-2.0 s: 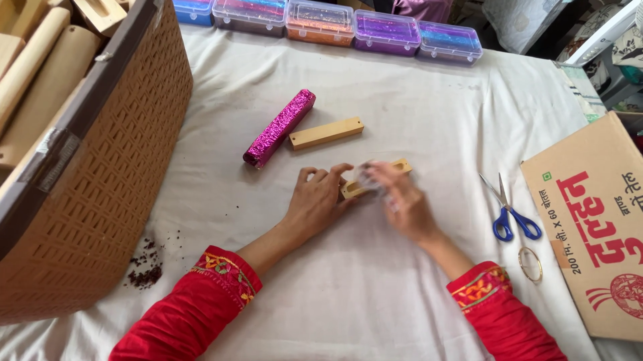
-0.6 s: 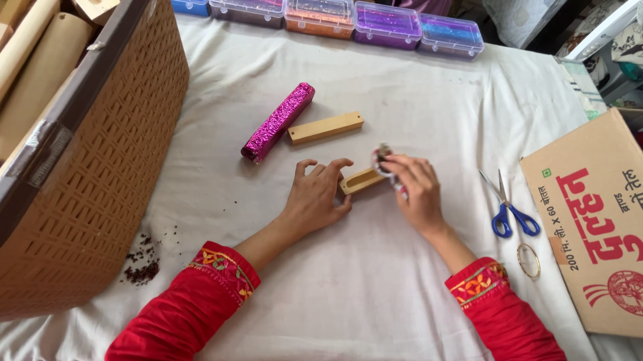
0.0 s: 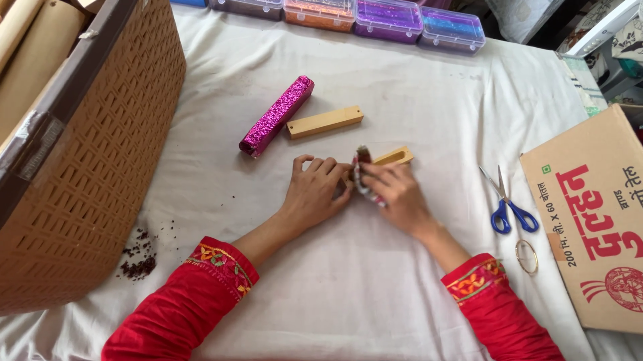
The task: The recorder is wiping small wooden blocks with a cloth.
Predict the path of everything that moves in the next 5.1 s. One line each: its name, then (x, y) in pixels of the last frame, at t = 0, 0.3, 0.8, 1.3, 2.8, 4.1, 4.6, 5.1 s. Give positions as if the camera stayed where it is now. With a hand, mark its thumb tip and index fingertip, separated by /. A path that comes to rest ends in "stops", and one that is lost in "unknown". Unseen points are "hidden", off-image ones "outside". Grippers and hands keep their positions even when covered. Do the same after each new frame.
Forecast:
floral wiping cloth: (365, 178) (397, 161) (395, 160) (404, 151) (393, 154) (385, 165) (385, 163) (388, 169)
left hand: (347, 190)/(347, 163) (350, 190)/(343, 173) (349, 192)/(340, 175) (349, 190)/(338, 173) (350, 192)/(338, 174) (346, 188)/(337, 167) (345, 186)/(341, 166) (343, 184)/(345, 156)
right hand: (381, 190)/(368, 175) (403, 175)/(393, 161) (399, 174)/(391, 158) (405, 171)/(397, 152) (397, 172)/(385, 144) (385, 171)/(386, 147) (387, 173)/(383, 149) (391, 172)/(384, 154)

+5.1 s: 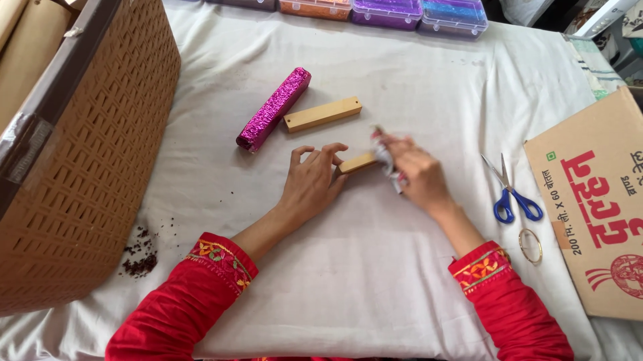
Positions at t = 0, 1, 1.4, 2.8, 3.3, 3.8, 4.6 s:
floral wiping cloth: (388, 160) (375, 161) (386, 172) (391, 171) (389, 170) (391, 166) (391, 143)
left hand: (343, 176)/(344, 148) (344, 180)/(348, 156) (342, 181)/(339, 148) (348, 182)/(342, 153) (346, 182)/(336, 157) (346, 185)/(335, 163) (345, 185)/(334, 166)
right hand: (391, 164)/(384, 145) (375, 174)/(369, 153) (364, 197)/(347, 167) (372, 187)/(356, 168) (359, 193)/(357, 165) (367, 187)/(354, 168) (402, 158)/(388, 144)

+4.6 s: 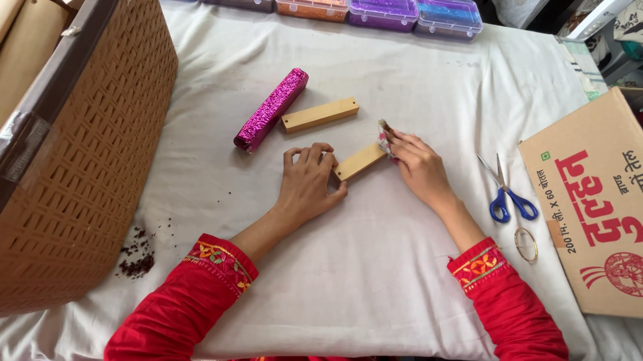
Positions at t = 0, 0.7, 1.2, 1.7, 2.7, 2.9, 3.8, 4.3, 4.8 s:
floral wiping cloth: (388, 142) (383, 165) (375, 170) (374, 166) (371, 162) (373, 155) (382, 172) (384, 167) (392, 168)
left hand: (342, 185)/(332, 165) (342, 183)/(331, 163) (342, 184)/(332, 163) (345, 181)/(333, 162) (335, 176)/(336, 156) (330, 173)/(335, 159) (344, 182)/(334, 149) stops
right hand: (398, 158)/(385, 144) (376, 175)/(360, 164) (375, 179)/(358, 169) (376, 175)/(361, 167) (378, 176)/(364, 163) (382, 168)/(371, 155) (351, 190)/(343, 172) (358, 186)/(344, 167) (357, 183)/(344, 159)

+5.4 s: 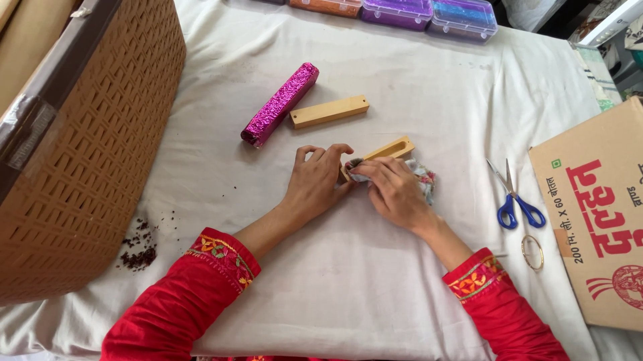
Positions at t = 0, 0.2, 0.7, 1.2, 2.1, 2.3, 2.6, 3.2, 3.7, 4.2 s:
slotted wooden block: (378, 158) (375, 159) (377, 159) (376, 157) (445, 112) (431, 126) stops
slotted wooden block: (330, 111) (330, 111) (330, 111) (330, 111) (330, 111) (330, 111) (334, 116) (383, 158) stops
floral wiping cloth: (397, 175) (390, 160) (388, 162) (385, 149) (448, 154) (441, 154) (416, 150) (375, 181) (374, 175) (383, 175)
left hand: (355, 183)/(348, 151) (357, 184)/(347, 151) (356, 183)/(349, 152) (355, 184)/(348, 151) (334, 158)/(335, 123) (325, 150)/(317, 119) (317, 142)/(315, 127) (353, 189)/(359, 147) (351, 188)/(351, 141) (352, 186)/(345, 154)
right hand: (374, 181)/(362, 167) (399, 164)/(388, 155) (398, 166)/(387, 155) (398, 165)/(380, 151) (445, 139)/(466, 121) (442, 147)/(450, 129) (412, 159)/(411, 140) (370, 191)/(363, 170) (366, 191)/(355, 176) (371, 192)/(354, 177)

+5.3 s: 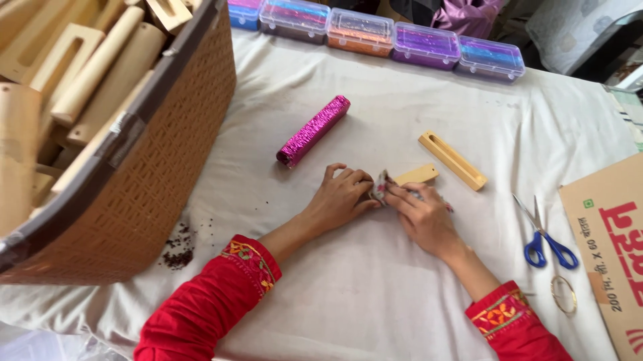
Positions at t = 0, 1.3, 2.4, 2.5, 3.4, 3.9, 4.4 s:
floral wiping cloth: (392, 192) (420, 183) (428, 167) (399, 184) (403, 186) (399, 194) (400, 186)
left hand: (379, 205)/(370, 190) (378, 209)/(372, 191) (373, 202)/(378, 180) (376, 202)/(379, 178) (381, 204)/(379, 190) (378, 205)/(380, 177) (374, 197)/(375, 177)
right hand: (402, 208)/(389, 193) (424, 193)/(428, 165) (432, 185)/(419, 166) (408, 198)/(389, 181) (410, 195)/(398, 180) (397, 195)/(398, 179) (406, 196)/(397, 179)

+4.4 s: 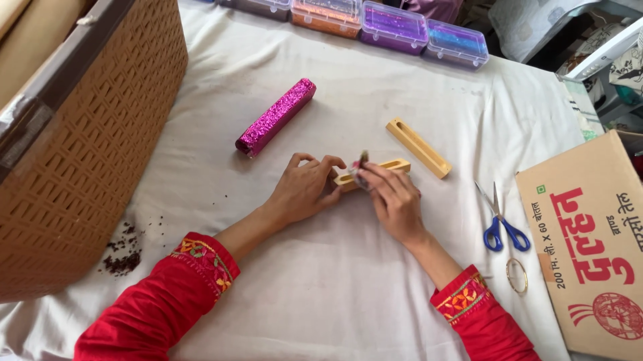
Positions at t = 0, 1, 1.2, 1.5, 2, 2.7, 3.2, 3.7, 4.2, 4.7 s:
floral wiping cloth: (366, 174) (365, 175) (404, 165) (376, 185) (388, 185) (382, 175) (375, 176) (385, 168) (386, 172) (395, 171)
left hand: (340, 187)/(341, 166) (342, 190)/(336, 180) (344, 187)/(339, 178) (350, 208)/(348, 190) (342, 197)/(337, 177) (342, 194)/(343, 172) (341, 188)/(343, 167) (340, 185)/(342, 166) (339, 185)/(348, 166) (344, 187)/(349, 158)
right hand: (372, 185)/(363, 168) (378, 188)/(361, 176) (411, 171)/(403, 157) (378, 189)/(368, 181) (368, 194)/(351, 177) (389, 180)/(380, 172) (381, 187)/(370, 171) (392, 181)/(382, 169) (393, 179)/(382, 158) (400, 174)/(390, 157)

